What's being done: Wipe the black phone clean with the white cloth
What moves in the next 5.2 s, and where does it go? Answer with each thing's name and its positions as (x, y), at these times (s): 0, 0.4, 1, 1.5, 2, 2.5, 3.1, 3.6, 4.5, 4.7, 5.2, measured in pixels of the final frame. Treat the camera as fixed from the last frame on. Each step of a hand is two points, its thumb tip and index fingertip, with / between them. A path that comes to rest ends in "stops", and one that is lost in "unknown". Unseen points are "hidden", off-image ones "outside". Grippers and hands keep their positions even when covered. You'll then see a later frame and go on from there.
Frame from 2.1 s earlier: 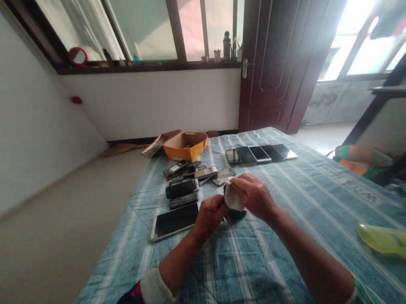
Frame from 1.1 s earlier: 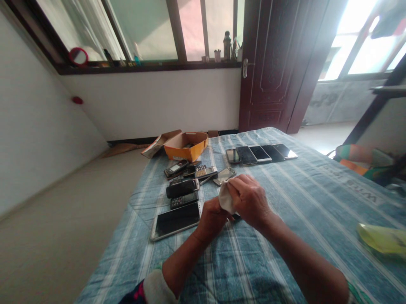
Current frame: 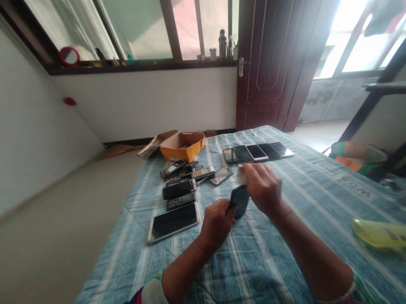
black smartphone: (239, 202) (235, 205) (236, 202) (237, 203) (232, 207) (236, 205) (235, 207) (234, 207) (235, 207) (238, 204) (237, 208)
white cloth: (242, 175) (229, 184) (232, 183) (232, 182) (224, 192) (232, 186) (230, 188) (228, 190) (230, 189) (234, 186) (232, 190)
right hand: (248, 169)/(244, 169) (233, 188)/(229, 195) (239, 185)/(230, 183) (238, 185)/(230, 186) (229, 194)/(222, 199) (238, 191)/(229, 186) (236, 196)/(226, 190) (234, 198)/(224, 193) (236, 196)/(227, 191) (240, 190)/(230, 186) (238, 196)/(226, 194)

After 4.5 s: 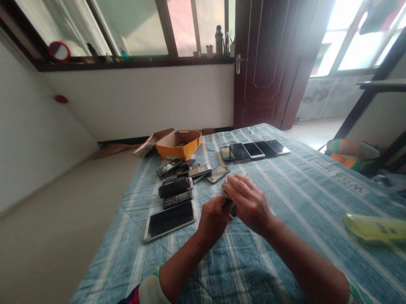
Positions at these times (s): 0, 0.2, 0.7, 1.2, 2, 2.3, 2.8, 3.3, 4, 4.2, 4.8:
black smartphone: (230, 205) (234, 201) (232, 205) (234, 198) (230, 205) (232, 194) (230, 191) (240, 191) (234, 196) stops
white cloth: (225, 187) (229, 184) (227, 188) (236, 179) (224, 187) (243, 186) (236, 182) (232, 188) (234, 189) (244, 183) (241, 182)
left hand: (231, 201)/(231, 210) (231, 202)/(231, 211) (233, 201)/(232, 211) (232, 202)/(232, 208) (230, 200)/(231, 209) (229, 202)/(230, 208) (234, 199)/(235, 202) (229, 204)/(229, 205) (227, 200)/(226, 209) stops
right hand: (231, 194)/(222, 189) (235, 187)/(225, 184) (233, 194)/(222, 192) (243, 179)/(234, 177) (231, 196)/(220, 189) (242, 181)/(234, 178) (242, 183)/(233, 183) (238, 191)/(230, 192) (240, 190)/(231, 191) (247, 184)/(240, 187) (244, 186)/(235, 184)

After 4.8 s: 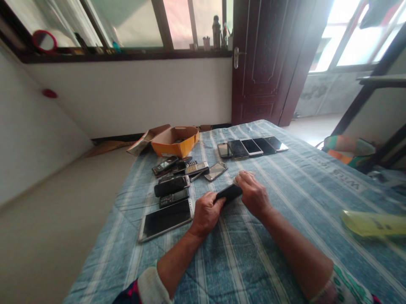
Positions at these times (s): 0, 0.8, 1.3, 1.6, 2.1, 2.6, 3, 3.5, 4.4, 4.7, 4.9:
white cloth: (239, 180) (226, 187) (229, 184) (230, 181) (223, 184) (225, 186) (225, 187) (219, 189) stops
left hand: (223, 198)/(221, 208) (223, 198)/(220, 208) (223, 198)/(220, 208) (223, 198)/(221, 207) (221, 196)/(219, 205) (219, 196)/(213, 208) (218, 201)/(211, 205) (220, 210)/(215, 190) (221, 209)/(216, 191) (219, 209)/(215, 189) (217, 208)/(214, 188)
right hand: (241, 184)/(232, 182) (230, 192)/(221, 188) (232, 190)/(223, 186) (234, 186)/(225, 183) (224, 193)/(217, 189) (226, 194)/(222, 194) (227, 196)/(221, 198) (222, 200)/(214, 199) (224, 197)/(217, 196) (220, 200)/(214, 202) (215, 202)/(210, 204)

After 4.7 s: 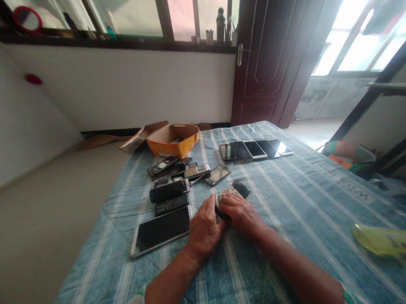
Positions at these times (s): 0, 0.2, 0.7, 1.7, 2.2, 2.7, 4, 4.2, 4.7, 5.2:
white cloth: (223, 197) (223, 196) (225, 198) (228, 202) (235, 188) (232, 186) (235, 186) (228, 194) (229, 189) (233, 185)
right hand: (223, 209)/(216, 210) (218, 211)/(212, 212) (223, 213)/(216, 213) (226, 217)/(219, 211) (236, 198)/(229, 197) (235, 194)/(227, 192) (237, 196)/(230, 194) (227, 205)/(220, 206) (229, 198)/(223, 198) (235, 194)/(227, 192)

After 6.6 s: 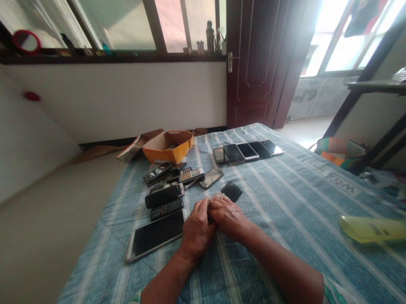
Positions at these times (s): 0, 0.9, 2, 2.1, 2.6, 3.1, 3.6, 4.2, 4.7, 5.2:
white cloth: (216, 198) (219, 200) (222, 207) (222, 207) (220, 201) (220, 198) stops
left hand: (213, 219)/(211, 199) (215, 219)/(212, 202) (218, 223)/(214, 206) (219, 223)/(214, 207) (218, 224)/(215, 205) stops
right hand: (210, 215)/(204, 216) (212, 217)/(207, 217) (216, 224)/(213, 226) (217, 224)/(213, 226) (213, 221)/(209, 220) (212, 217)/(208, 215) (212, 213)/(208, 212) stops

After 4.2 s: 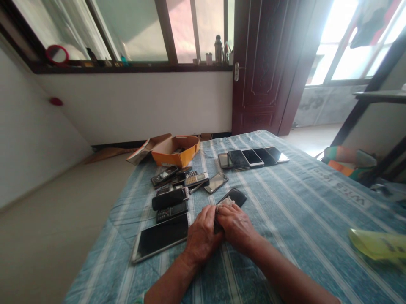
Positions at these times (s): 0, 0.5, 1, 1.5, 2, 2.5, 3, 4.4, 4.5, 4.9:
right hand: (216, 221)/(213, 220) (216, 219)/(212, 217) (217, 218)/(214, 218) (218, 219)/(215, 219) (220, 217)/(216, 218) (218, 217)/(214, 218) (220, 223)/(215, 223) (217, 219)/(214, 220) (217, 219)/(214, 221) (221, 227)/(221, 231)

